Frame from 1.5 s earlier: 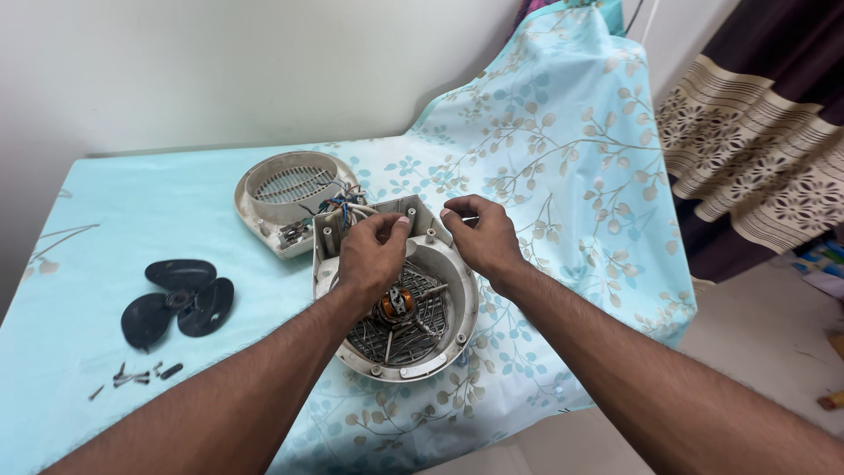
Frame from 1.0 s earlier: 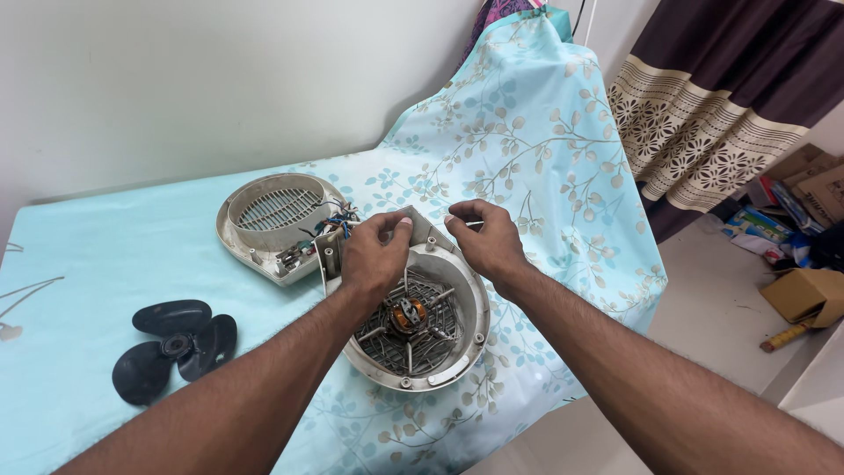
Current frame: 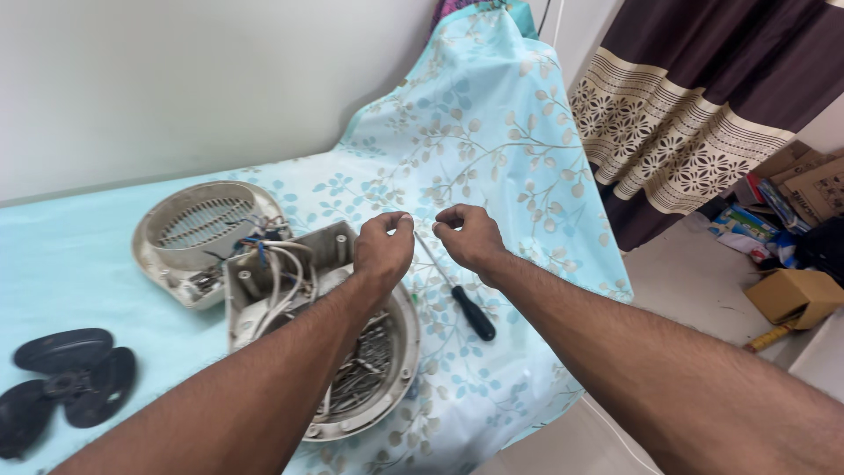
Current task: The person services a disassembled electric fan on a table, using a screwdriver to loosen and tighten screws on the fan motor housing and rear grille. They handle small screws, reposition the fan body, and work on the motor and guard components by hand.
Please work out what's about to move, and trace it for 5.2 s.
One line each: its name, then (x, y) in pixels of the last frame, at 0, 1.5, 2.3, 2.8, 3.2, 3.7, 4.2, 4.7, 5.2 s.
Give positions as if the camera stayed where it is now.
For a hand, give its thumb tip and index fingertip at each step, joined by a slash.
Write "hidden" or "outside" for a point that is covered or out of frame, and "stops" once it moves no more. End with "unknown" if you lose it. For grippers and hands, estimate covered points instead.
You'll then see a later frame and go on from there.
black-handled screwdriver: (459, 293) (439, 252) (412, 198) (400, 204) (382, 231) (373, 244) (371, 249) (368, 257) (377, 259)
left hand: (406, 219)/(403, 220) (425, 242)/(422, 233) (412, 220)/(392, 199) (396, 259)/(399, 251) (353, 308)/(372, 294) (350, 315)/(369, 308) (355, 321)/(367, 307) (357, 320)/(366, 303) (367, 314)/(372, 304)
right hand: (437, 228)/(442, 221) (446, 267)/(448, 271) (430, 192)/(431, 174) (394, 174)/(409, 133) (379, 206)/(389, 166) (373, 224)/(378, 180) (370, 230)/(369, 183) (358, 248)/(382, 202) (346, 230)/(399, 213)

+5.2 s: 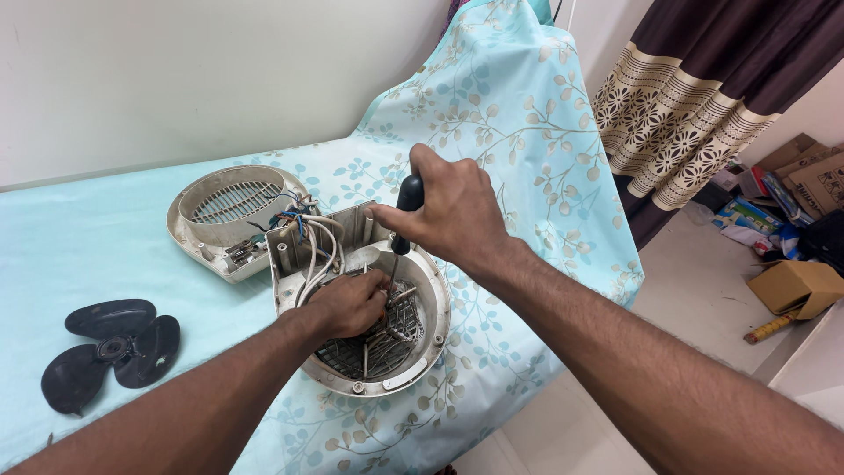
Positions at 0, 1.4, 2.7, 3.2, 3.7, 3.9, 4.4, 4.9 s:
right hand: (372, 210)/(422, 194) (379, 190)/(439, 198) (374, 211)/(392, 179) (405, 219)/(427, 190) (348, 199)/(424, 207) (379, 206)/(397, 175) (392, 216)/(438, 197) (366, 193)/(425, 206)

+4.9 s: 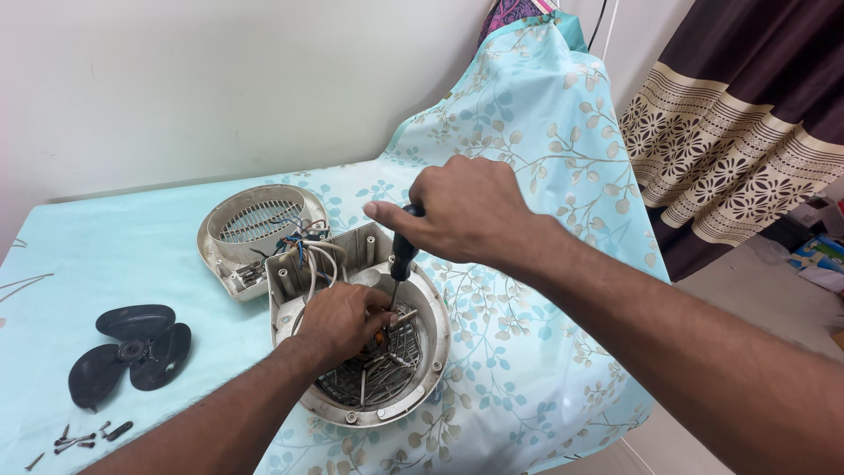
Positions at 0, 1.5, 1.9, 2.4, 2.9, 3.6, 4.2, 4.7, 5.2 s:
right hand: (375, 217)/(438, 232) (423, 239)/(395, 210) (381, 236)/(448, 233) (386, 223)/(424, 223) (410, 242)/(417, 217) (379, 232)/(429, 225) (402, 244)/(426, 217) (369, 225)/(429, 228) (407, 254)/(372, 226)

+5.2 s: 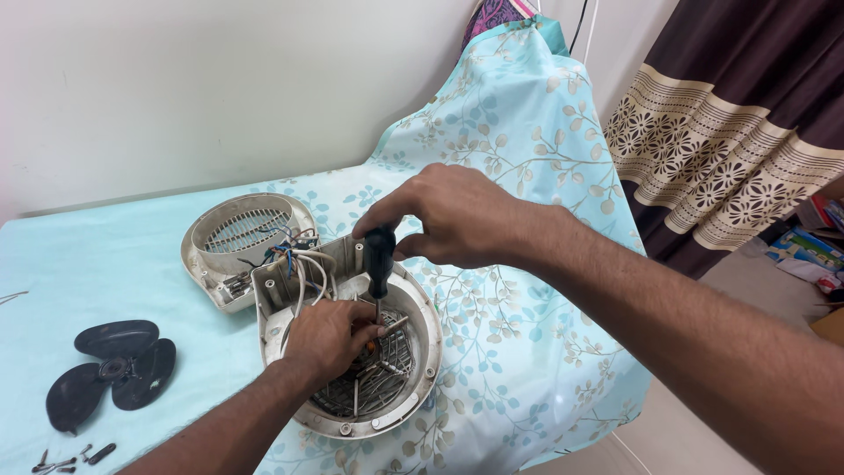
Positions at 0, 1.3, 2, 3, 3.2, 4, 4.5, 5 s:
left hand: (381, 330)/(375, 328) (380, 329)/(375, 320) (381, 329)/(377, 319) (381, 330)/(377, 320) (379, 351)/(372, 323) stops
right hand: (397, 260)/(361, 232) (391, 266)/(378, 233) (367, 247)/(427, 243) (387, 251)/(389, 217) (388, 257)/(391, 218) (382, 262)/(408, 242) (378, 284)/(396, 244) (387, 271)/(378, 238)

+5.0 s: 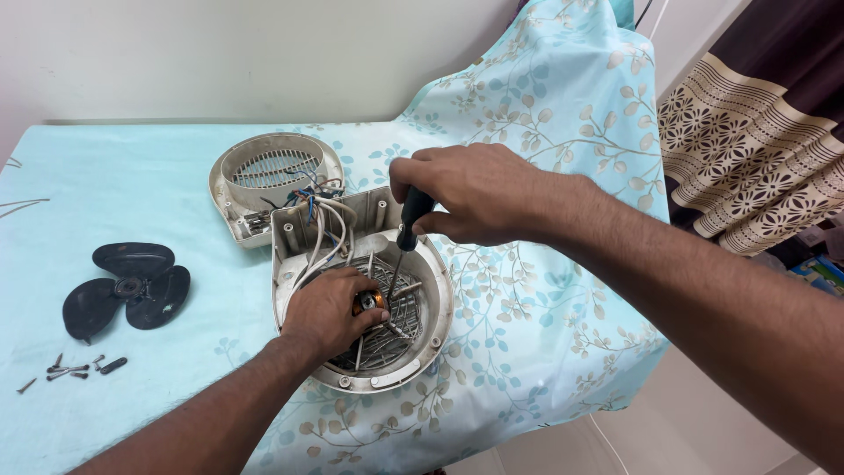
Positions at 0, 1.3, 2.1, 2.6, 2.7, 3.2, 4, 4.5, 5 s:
black-handled screwdriver: (407, 234) (415, 234) (416, 243) (397, 246) (396, 249) (400, 257) (428, 172) (453, 129) (487, 162)
left hand: (386, 318)/(375, 292) (386, 320)/(375, 295) (386, 318)/(373, 292) (389, 318)/(377, 290) (390, 316)/(378, 289) (385, 315)/(375, 288) (408, 215)/(398, 223) (411, 156)/(427, 168) (458, 151)/(465, 150)
right hand: (408, 236)/(403, 200) (403, 243)/(412, 201) (414, 240)/(421, 207) (400, 227)/(434, 198) (398, 225)/(433, 201) (402, 226)/(433, 201) (427, 152)/(467, 141) (460, 127)/(490, 113) (474, 219)/(496, 195)

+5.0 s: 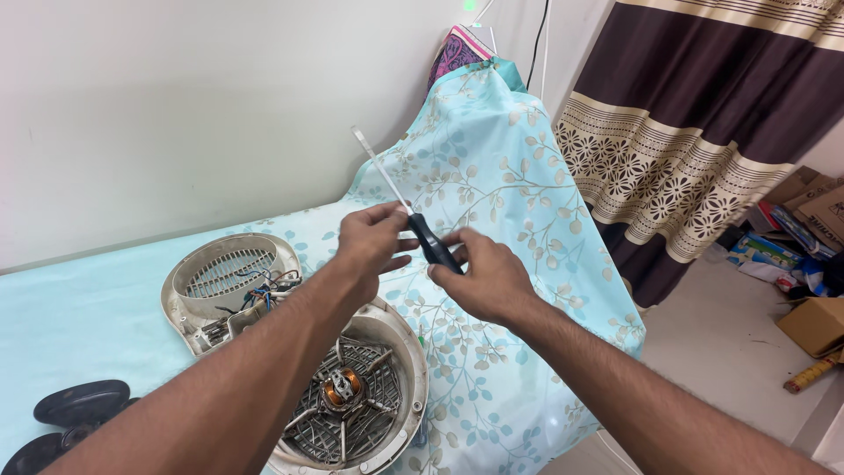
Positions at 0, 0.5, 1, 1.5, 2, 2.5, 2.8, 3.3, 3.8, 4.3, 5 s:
black-handled screwdriver: (419, 227) (443, 260) (455, 305) (454, 321) (453, 332) (459, 351) stops
fan housing with motor: (340, 379) (340, 379) (340, 379) (340, 379) (340, 379) (340, 379) (340, 379) (342, 370) (322, 382) (303, 386) (293, 385)
fan cover with slotted grille: (233, 285) (233, 285) (233, 285) (233, 285) (233, 285) (233, 285) (233, 285) (233, 285) (247, 267) (296, 250) (341, 247)
left hand: (404, 212)/(410, 210) (434, 275)/(427, 243) (449, 337)/(434, 306) (470, 361)/(456, 356) (472, 365)/(454, 366) (440, 309)/(433, 297) (332, 314)/(319, 299) (259, 382)/(247, 367) (241, 359)/(237, 342) (240, 342)/(246, 324) (262, 324)/(262, 301)
right hand: (432, 272)/(448, 244) (439, 309)/(452, 293) (453, 355)/(466, 342) (472, 373)/(472, 353) (472, 374)/(469, 361) (444, 316)/(456, 312) (394, 287)/(400, 276) (382, 284)/(380, 279) (393, 310)/(394, 303) (394, 344)/(403, 338) (391, 348)/(405, 309)

